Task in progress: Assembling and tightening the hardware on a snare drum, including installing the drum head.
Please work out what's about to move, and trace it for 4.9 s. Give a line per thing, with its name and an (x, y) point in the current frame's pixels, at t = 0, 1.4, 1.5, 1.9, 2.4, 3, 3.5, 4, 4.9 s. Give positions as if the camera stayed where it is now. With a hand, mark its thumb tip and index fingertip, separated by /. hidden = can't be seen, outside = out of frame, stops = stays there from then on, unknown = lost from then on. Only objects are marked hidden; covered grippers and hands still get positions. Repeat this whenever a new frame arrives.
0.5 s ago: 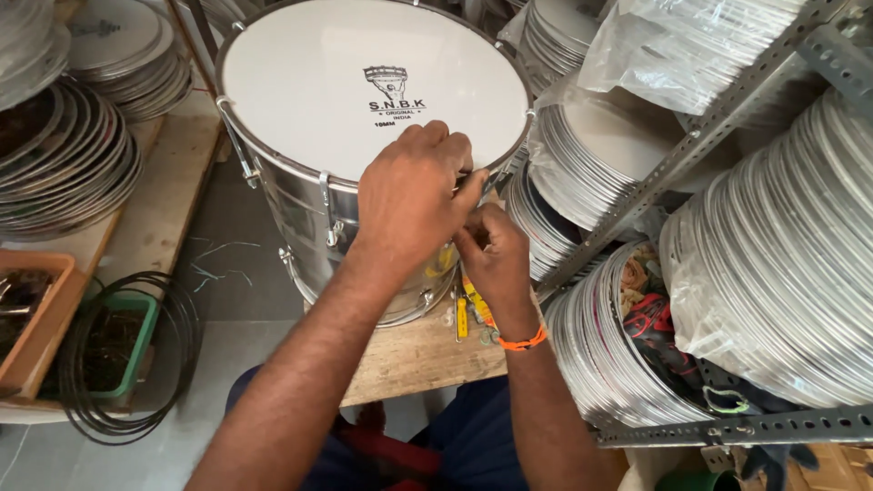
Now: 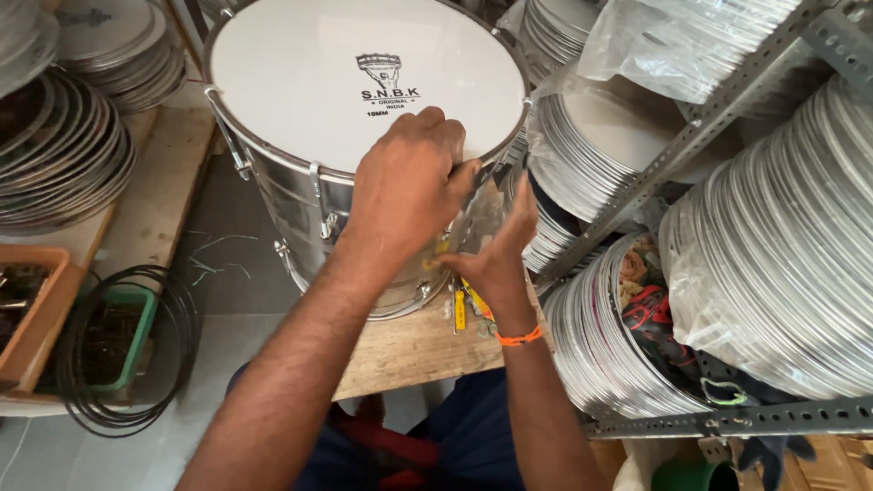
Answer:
right hand: (432, 262)/(527, 180) (463, 240)/(542, 188) (447, 250)/(496, 215) (446, 239)/(456, 234) (445, 235)/(457, 234) (445, 235)/(453, 236) (444, 237)/(457, 236) (441, 244)/(455, 233) (442, 240)/(456, 228)

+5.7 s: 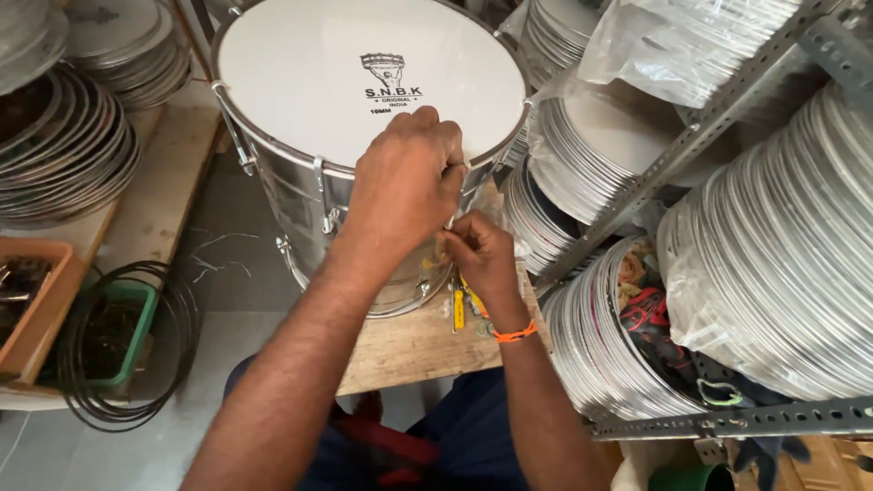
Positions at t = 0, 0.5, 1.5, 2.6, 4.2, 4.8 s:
steel snare drum with white head: (370, 143) (364, 143) (348, 144) (348, 151) (398, 265) (405, 270)
left hand: (456, 172)/(446, 166) (462, 176)/(448, 151) (444, 163)/(443, 142) (479, 161)/(454, 153) (460, 235)/(451, 239) (399, 261)/(393, 263)
right hand: (442, 235)/(453, 241) (510, 148)/(516, 136) (445, 235)/(461, 216) (446, 223)/(459, 220) (566, 412)/(565, 408) outside

